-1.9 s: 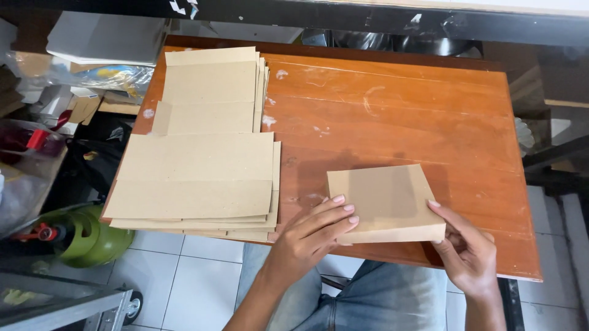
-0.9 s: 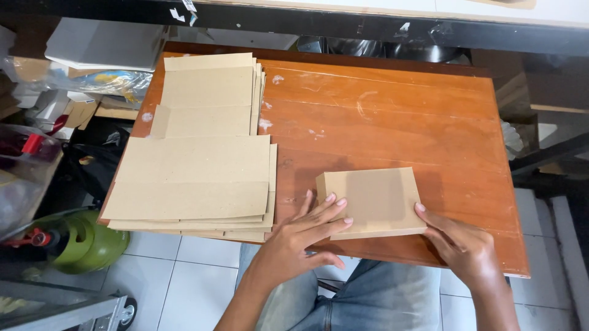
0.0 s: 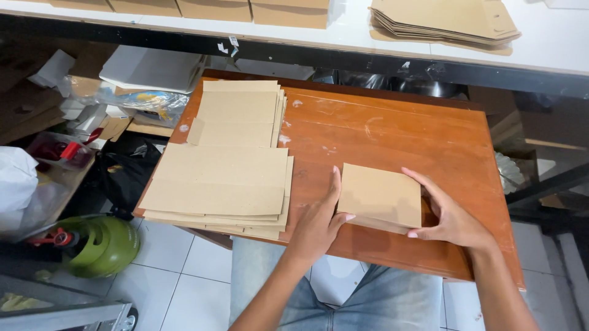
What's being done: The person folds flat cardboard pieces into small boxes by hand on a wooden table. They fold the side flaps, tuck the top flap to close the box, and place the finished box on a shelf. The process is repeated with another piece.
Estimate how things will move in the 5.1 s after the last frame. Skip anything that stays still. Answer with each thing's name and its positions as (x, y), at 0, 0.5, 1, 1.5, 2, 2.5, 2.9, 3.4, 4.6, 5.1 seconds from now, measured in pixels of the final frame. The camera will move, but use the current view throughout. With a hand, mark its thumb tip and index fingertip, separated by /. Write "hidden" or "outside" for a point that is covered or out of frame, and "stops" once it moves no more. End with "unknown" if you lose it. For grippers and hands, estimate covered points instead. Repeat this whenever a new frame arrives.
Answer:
folded brown cardboard box: (379, 198) (385, 150) outside outside outside outside hidden hidden hidden hidden
flat cardboard box blank: (226, 150) (226, 150) (226, 150) (226, 150) (226, 150) (226, 150) (226, 150) (303, 163) (246, 143) (251, 147)
stack of flat cardboard blanks: (227, 161) (227, 161) (227, 161) (227, 161) (227, 161) (227, 161) (227, 161) (227, 161) (244, 152) (250, 154)
left hand: (355, 211)/(337, 168) (241, 199)/(248, 185) (256, 199)/(252, 181) (256, 214)/(254, 198) (259, 213)/(254, 199) (255, 212)/(253, 197) (251, 231)/(260, 199) (266, 215)/(280, 213) (201, 151)/(186, 144) (227, 202)/(227, 177)
right hand: (405, 235)/(404, 170) (420, 194)/(415, 131) outside outside outside (181, 158)/(166, 126) (286, 234)/(280, 210) (336, 228)/(332, 211) (287, 159)/(312, 134) (265, 220)/(262, 202)

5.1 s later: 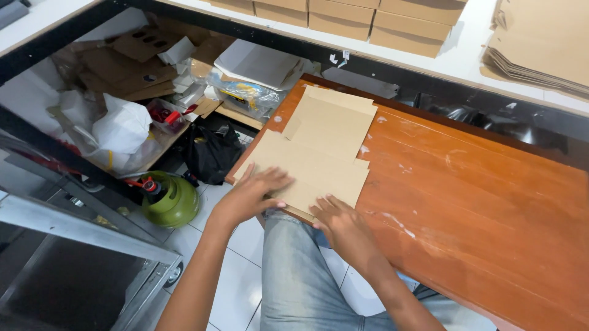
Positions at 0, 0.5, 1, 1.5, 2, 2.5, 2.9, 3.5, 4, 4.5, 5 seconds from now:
flat cardboard box blank: (318, 154) (322, 149) (383, 146) (483, 241) (493, 252) (508, 255) (511, 248) (512, 251) (490, 239) (486, 237) (475, 247)
stack of flat cardboard blanks: (315, 161) (315, 161) (315, 161) (315, 161) (315, 161) (315, 161) (315, 161) (315, 161) (315, 161) (315, 161) (324, 170)
left hand: (282, 198)/(287, 176) (280, 187)/(285, 174) (334, 170)/(358, 163) (418, 267)/(418, 268) (320, 222)/(315, 205) (261, 197)/(255, 171) (337, 180)/(315, 147) (379, 194)/(369, 170) (312, 239)/(306, 239) (301, 234)/(302, 234) (287, 222)/(292, 211)
right hand: (311, 225)/(312, 208) (326, 204)/(323, 197) (459, 177)/(442, 172) (475, 308)/(470, 296) (490, 297)/(471, 265) (503, 313)/(470, 284) (509, 309)/(473, 279) (501, 310)/(470, 280) (504, 302)/(470, 274) (500, 304)/(466, 273) (387, 283)/(373, 274)

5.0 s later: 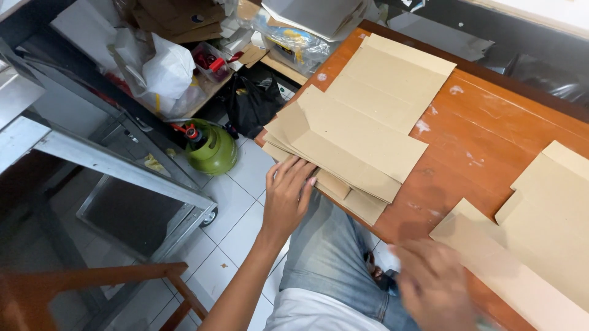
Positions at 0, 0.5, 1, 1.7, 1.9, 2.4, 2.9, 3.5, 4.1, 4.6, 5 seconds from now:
stack of flat cardboard blanks: (361, 127) (353, 122) (356, 123) (375, 132) (375, 128) (371, 122) (376, 126) (367, 129) (360, 120) (363, 131) (368, 130)
left hand: (310, 178)/(317, 167) (310, 182)/(304, 162) (307, 178)/(297, 154) (285, 158)/(271, 143) (305, 159)/(307, 145) (314, 166)/(316, 167) (301, 167)/(304, 168) (318, 197)/(329, 186) (351, 217)/(355, 210) (280, 169)/(284, 171) (292, 136)/(275, 112)
right hand: (408, 261)/(394, 249) (320, 192)/(316, 182) (346, 187)/(340, 193) (393, 208)/(372, 197) (382, 189)/(367, 183) (363, 174)/(339, 171) (379, 199)/(382, 192) (361, 184)/(340, 170) (328, 170)/(316, 164) (348, 207)/(330, 185) (377, 201)/(412, 160)

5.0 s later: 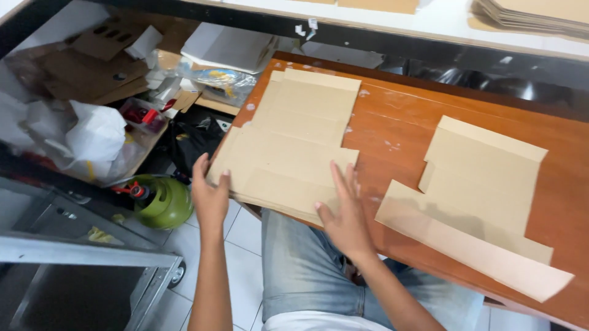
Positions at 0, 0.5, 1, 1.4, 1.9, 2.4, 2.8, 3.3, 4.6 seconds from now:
flat cardboard box blank: (477, 202) (477, 202) (471, 198) (458, 197) (450, 213) (450, 191) (453, 190) (453, 198) (459, 195)
left hand: (225, 171)/(202, 153) (228, 165)/(229, 152) (452, 230)/(455, 220) (456, 256)/(470, 218) (426, 279)/(442, 221) (427, 200)/(404, 198) (450, 206)/(456, 174) (450, 206)/(449, 176) (459, 221)/(453, 190)
right hand: (313, 208)/(331, 165) (385, 245)/(407, 213) (492, 249)/(480, 225) (449, 277)/(471, 226) (473, 278)/(475, 254) (508, 213)/(503, 226) (485, 208)/(469, 186) (478, 210)/(491, 184) (455, 227)/(460, 197)

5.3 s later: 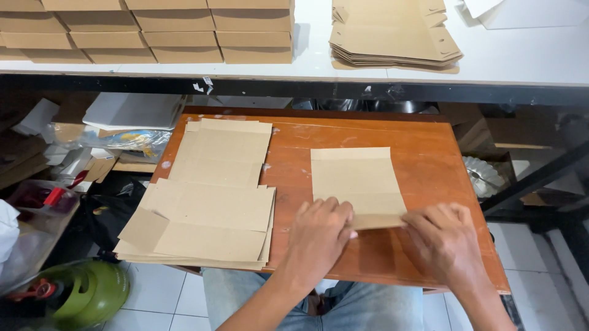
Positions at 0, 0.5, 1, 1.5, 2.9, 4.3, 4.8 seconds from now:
flat cardboard box blank: (359, 191) (355, 202) (360, 198) (368, 200) (365, 205) (367, 202) (371, 211)
left hand: (356, 234)/(348, 226) (344, 169)/(339, 131) (347, 163)/(344, 148) (335, 152)/(334, 154) (351, 210)/(354, 176) (354, 199)/(362, 181) (366, 229)/(359, 189)
right hand: (406, 227)/(402, 217) (385, 265)/(388, 239) (356, 160)/(351, 140) (373, 163)/(363, 149) (392, 202)/(387, 200) (378, 195)/(387, 184) (376, 191)/(374, 169)

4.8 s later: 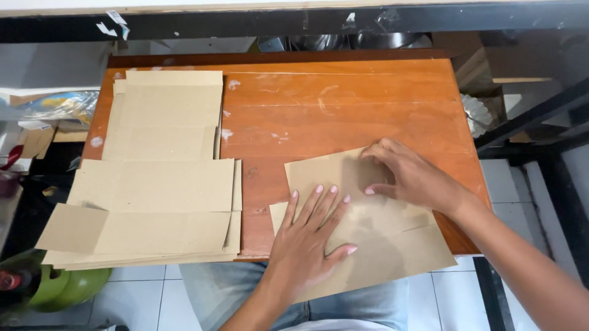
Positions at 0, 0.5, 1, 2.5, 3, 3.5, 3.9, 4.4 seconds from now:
flat cardboard box blank: (361, 221) (362, 221) (361, 220) (331, 179) (336, 162) (317, 172) (315, 183) (314, 183)
left hand: (355, 246)/(346, 196) (358, 244)/(344, 194) (360, 249)/(336, 194) (308, 167)/(325, 131) (315, 143)/(308, 113) (255, 260)/(242, 258) (260, 259)/(250, 268) (286, 268)/(298, 244)
right hand: (366, 191)/(363, 162) (365, 173)/(373, 136) (361, 173)/(364, 135) unknown

